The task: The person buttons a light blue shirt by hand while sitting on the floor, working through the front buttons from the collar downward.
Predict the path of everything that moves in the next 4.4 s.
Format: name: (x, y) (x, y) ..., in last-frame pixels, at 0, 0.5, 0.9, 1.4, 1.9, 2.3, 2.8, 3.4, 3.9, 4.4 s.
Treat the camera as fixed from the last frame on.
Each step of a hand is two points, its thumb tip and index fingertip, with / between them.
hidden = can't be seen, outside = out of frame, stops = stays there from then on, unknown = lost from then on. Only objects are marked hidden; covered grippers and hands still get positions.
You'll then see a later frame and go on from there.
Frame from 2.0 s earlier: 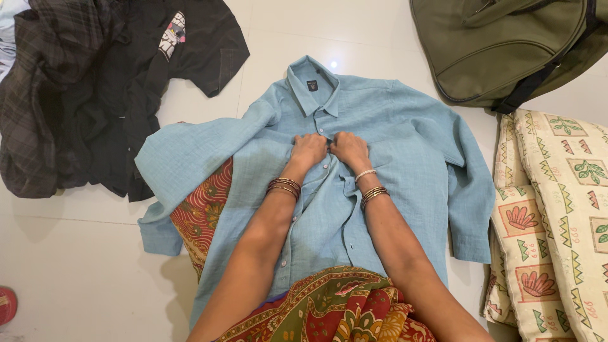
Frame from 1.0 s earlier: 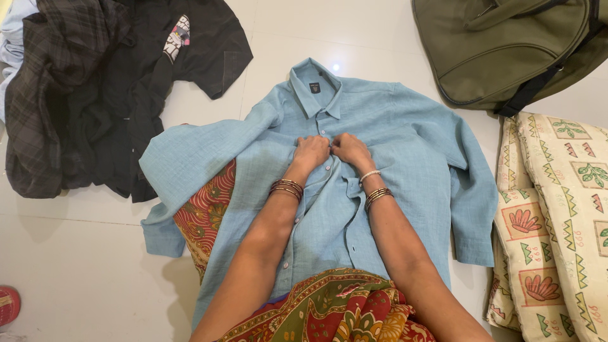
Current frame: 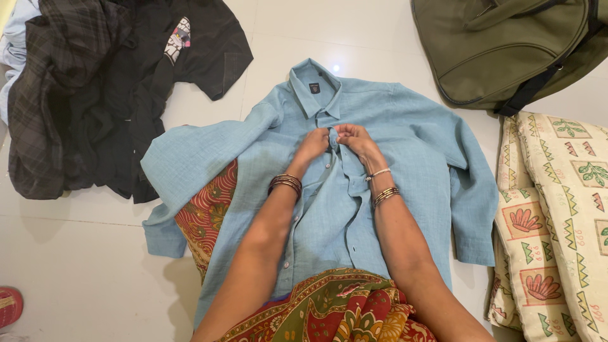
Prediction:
left hand: (327, 137)/(327, 136) (334, 133)/(333, 139) (334, 133)/(334, 138) (329, 136)/(327, 137) (327, 144)/(320, 141) (327, 143)/(324, 139) (329, 154)/(328, 148) (328, 156)/(319, 147) (324, 158)/(318, 150) (315, 135)/(318, 120)
right hand: (338, 140)/(333, 131) (341, 133)/(338, 127) (340, 136)/(340, 136) (343, 135)/(340, 141) (332, 149)/(336, 151) (333, 146)/(336, 147) (332, 149)/(336, 150) (332, 153)/(336, 153) (330, 161)/(333, 158) (329, 159)/(332, 156)

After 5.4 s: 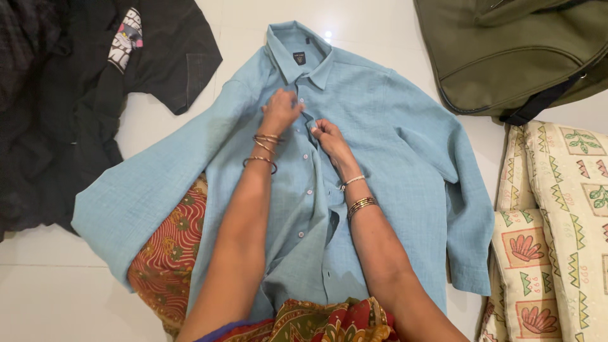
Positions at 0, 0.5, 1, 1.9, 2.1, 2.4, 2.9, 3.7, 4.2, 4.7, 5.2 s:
light blue button-up shirt: (318, 184) (315, 191) (318, 193) (321, 198) (321, 199) (320, 198) (319, 199) (317, 201) (317, 198) stops
left hand: (301, 107)/(297, 100) (304, 144)/(300, 137) (316, 142)/(307, 137) (316, 141)/(314, 137) (316, 140)/(315, 137) (314, 140)/(313, 136) (312, 139)/(311, 132) (311, 137)/(313, 132) (313, 136)/(313, 130) (309, 133)/(306, 129) (311, 128)/(307, 127)
right hand: (311, 128)/(310, 131) (316, 131)/(316, 133) (319, 132)/(317, 133) (323, 137)/(322, 139) (323, 138)/(321, 138) (321, 141)/(321, 140) (316, 146)/(320, 143) (319, 147)/(319, 143) (321, 141)/(321, 138) (318, 142)/(318, 138) (318, 143)/(316, 137)

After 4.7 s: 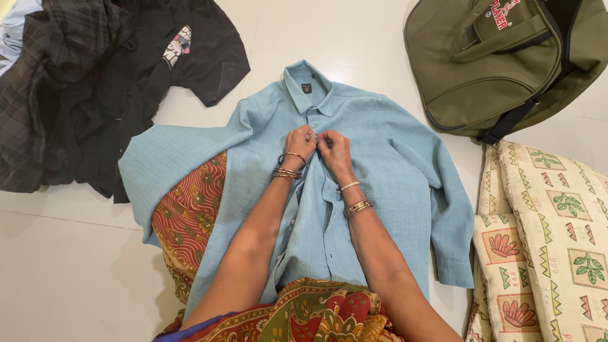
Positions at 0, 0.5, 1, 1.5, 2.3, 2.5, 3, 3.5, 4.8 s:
light blue button-up shirt: (316, 191) (315, 191) (316, 190) (312, 191) (315, 182) (315, 180) (316, 152) (314, 123) (313, 124)
left hand: (313, 137)/(311, 135) (315, 134)/(312, 134) (316, 136)/(314, 133) (309, 129)/(310, 125) (243, 103)/(235, 94) (240, 86)/(232, 83) (240, 11)/(227, 13) (287, 36)/(284, 11) (296, 208)/(285, 184)
right hand: (321, 140)/(321, 137) (320, 143)/(319, 138) (323, 134)/(321, 134) (319, 139)/(319, 137) (363, 107)/(371, 90) (374, 103)/(378, 97) (412, 66)/(409, 69) (361, 61)/(365, 48) (324, 186)/(331, 161)

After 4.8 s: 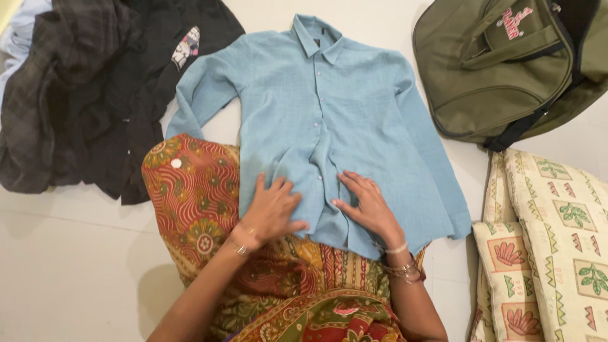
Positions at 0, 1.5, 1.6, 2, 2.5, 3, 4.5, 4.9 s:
left hand: (307, 225)/(296, 199) (284, 247)/(280, 242) (290, 249)/(273, 244) (265, 253)/(237, 202) (246, 217)/(229, 191) (261, 215)/(236, 190) (301, 264)/(296, 251) (308, 259)/(302, 255)
right hand: (335, 203)/(341, 176) (325, 249)/(322, 235) (324, 252)/(323, 243) (321, 228)/(323, 209) (311, 223)/(306, 212) (349, 203)/(357, 196) (345, 247)/(349, 236) (330, 250)/(342, 232)

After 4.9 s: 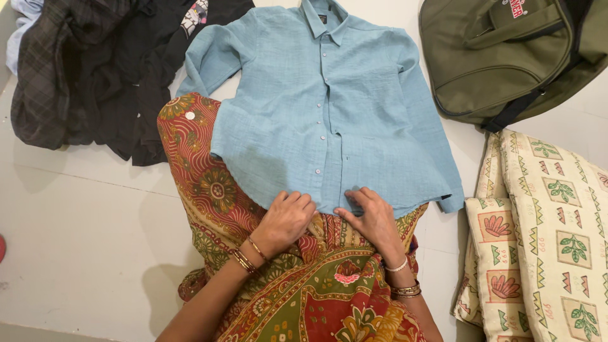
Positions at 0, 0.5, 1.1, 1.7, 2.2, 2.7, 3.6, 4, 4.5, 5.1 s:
light blue button-up shirt: (327, 116) (328, 117) (329, 117) (328, 119) (325, 125) (323, 131) (323, 133) (324, 132) (329, 133) (329, 129)
left hand: (316, 216)/(310, 213) (326, 222)/(324, 217) (328, 228)/(326, 222) (327, 233)/(314, 234) (347, 77)/(342, 81) (315, 122)/(314, 117) (320, 123)/(318, 119) (323, 125)/(319, 120) (327, 116)/(328, 115) (332, 114)/(331, 106)
right hand: (337, 211)/(348, 195) (352, 203)/(354, 199) (389, 210)/(389, 211) (337, 230)/(346, 230) (349, 103)/(352, 106) (318, 126)/(327, 117) (325, 126)/(330, 122) (327, 125)/(331, 124) (336, 112)/(332, 117) (336, 107)/(334, 112)

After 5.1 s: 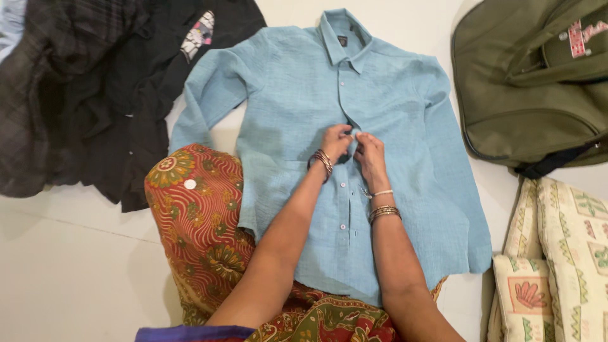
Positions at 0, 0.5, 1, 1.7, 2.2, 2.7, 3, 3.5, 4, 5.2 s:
left hand: (353, 138)/(352, 128) (341, 138)/(339, 137) (337, 145)/(336, 138) (339, 149)/(337, 146) (339, 151)/(339, 142) (341, 146)/(339, 134) (342, 143)/(343, 129) (340, 141)/(344, 121) (341, 141)/(344, 138) (339, 139)/(341, 136)
right hand: (359, 134)/(357, 138) (360, 134)/(364, 140) (354, 136)/(354, 141) (344, 146)/(346, 150) (344, 147)/(346, 147) (346, 144)/(347, 147) (347, 143)/(346, 148) (346, 144)/(345, 149) (346, 144)/(345, 149) (348, 138)/(347, 142)

